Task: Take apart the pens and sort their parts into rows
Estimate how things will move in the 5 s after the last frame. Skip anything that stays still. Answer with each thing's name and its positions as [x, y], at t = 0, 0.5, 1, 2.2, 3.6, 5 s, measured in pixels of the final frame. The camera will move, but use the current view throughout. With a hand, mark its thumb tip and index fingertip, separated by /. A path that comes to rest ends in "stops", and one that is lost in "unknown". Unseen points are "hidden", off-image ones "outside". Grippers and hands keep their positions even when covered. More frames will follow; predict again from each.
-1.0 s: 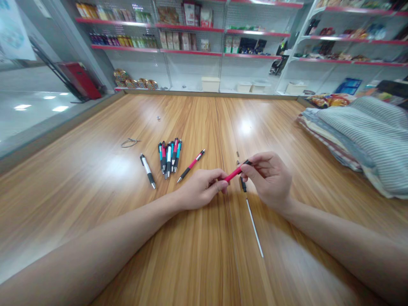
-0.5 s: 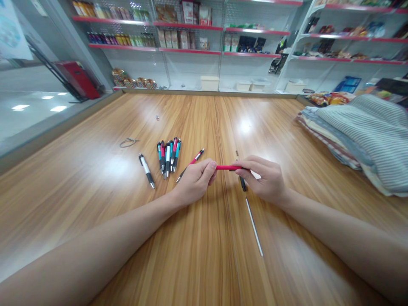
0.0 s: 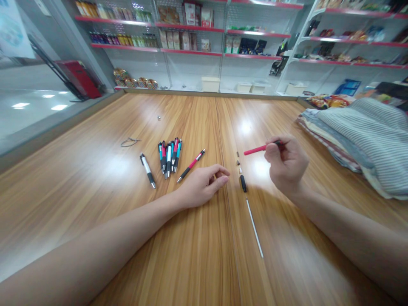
red pen barrel: [261, 149] [257, 154] [261, 147] [259, 152] [254, 153] [258, 157]
right hand: [269, 146]/[265, 145] [258, 147]/[260, 154] [257, 150]/[254, 145] [256, 157]/[253, 156] [255, 157]/[252, 152] [259, 163]/[257, 154]

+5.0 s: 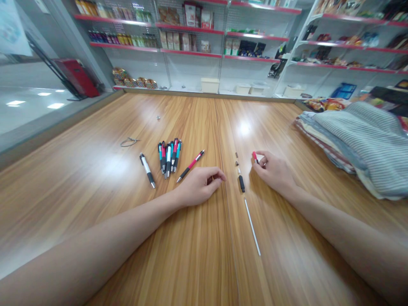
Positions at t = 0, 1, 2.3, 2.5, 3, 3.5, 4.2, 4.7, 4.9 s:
red pen barrel: [256, 158] [229, 234] [261, 187] [265, 192] [258, 191] [266, 223] [260, 220] [263, 220] [263, 220]
left hand: [220, 181]/[225, 183] [225, 188]/[225, 192] [224, 185]/[223, 190] [224, 185]/[222, 189] [224, 185]/[223, 189] [224, 185]/[222, 189] [224, 185]/[223, 189] [223, 184]/[223, 188] [205, 164]/[204, 159]
right hand: [256, 164]/[255, 155] [243, 218]/[230, 221] [271, 188]/[275, 194] [276, 196]/[282, 200] [258, 186]/[268, 195] [266, 223]/[284, 237] [255, 218]/[277, 235] [255, 161]/[262, 173] [260, 148]/[265, 157]

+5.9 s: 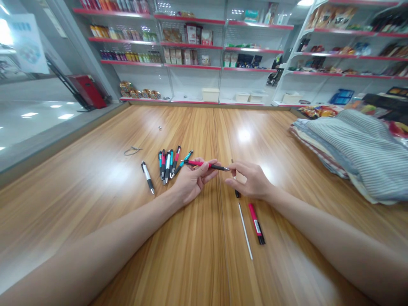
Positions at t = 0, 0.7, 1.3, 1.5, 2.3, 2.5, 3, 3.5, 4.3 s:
red pen with black grip: [205, 165] [224, 161] [218, 168] [221, 170] [220, 166] [221, 163] [236, 155] [225, 170] [225, 168]
left hand: [209, 164]/[205, 164] [200, 154]/[208, 159] [209, 163]/[206, 173] [212, 166]/[208, 179] [209, 164]/[211, 170] [210, 163]/[210, 163] [216, 170]/[222, 166] [217, 176]/[218, 165] [218, 172]/[218, 169]
right hand: [229, 180]/[228, 172] [245, 160]/[248, 174] [241, 165]/[249, 181] [242, 165]/[248, 180] [241, 164]/[244, 176] [244, 160]/[247, 175] [257, 156]/[257, 172] [247, 167]/[252, 180] [244, 165]/[250, 179]

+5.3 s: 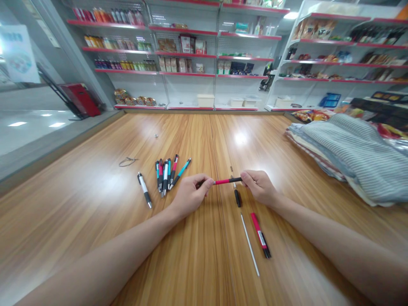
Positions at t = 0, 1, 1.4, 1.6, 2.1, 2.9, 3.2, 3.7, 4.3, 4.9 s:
red pen with black grip: [222, 182] [221, 183] [219, 181] [218, 181] [213, 177] stops
left hand: [213, 181]/[211, 191] [211, 179]/[208, 191] [210, 178]/[207, 191] [209, 178]/[205, 192] [206, 175]/[205, 187] stops
right hand: [242, 175]/[246, 188] [239, 178]/[240, 188] [239, 180]/[239, 187] [239, 180]/[240, 185] [240, 172]/[239, 174] [243, 176]/[239, 175] [243, 177]/[236, 178] stops

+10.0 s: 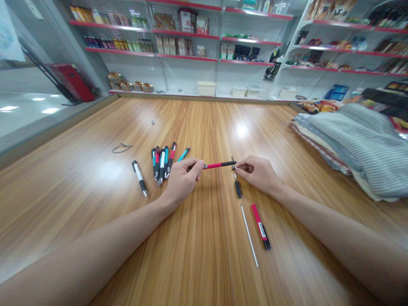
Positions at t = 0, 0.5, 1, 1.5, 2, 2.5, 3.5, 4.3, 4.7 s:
red pen with black grip: [212, 166] [212, 166] [213, 166] [216, 168] [226, 176] [228, 170] [225, 181] stops
left hand: [203, 163]/[202, 177] [203, 163]/[203, 175] [204, 163]/[202, 176] [208, 165]/[206, 176] [217, 176]/[220, 175] [212, 167]/[201, 181] [221, 187]/[223, 184] [217, 183]/[222, 180] [217, 183]/[222, 181]
right hand: [239, 169]/[236, 167] [240, 170]/[237, 170] [240, 169]/[239, 170] [244, 172]/[238, 157] [236, 181]/[234, 178] [239, 172]/[237, 173] [237, 179]/[231, 178] [238, 178]/[231, 170] [237, 180]/[233, 160]

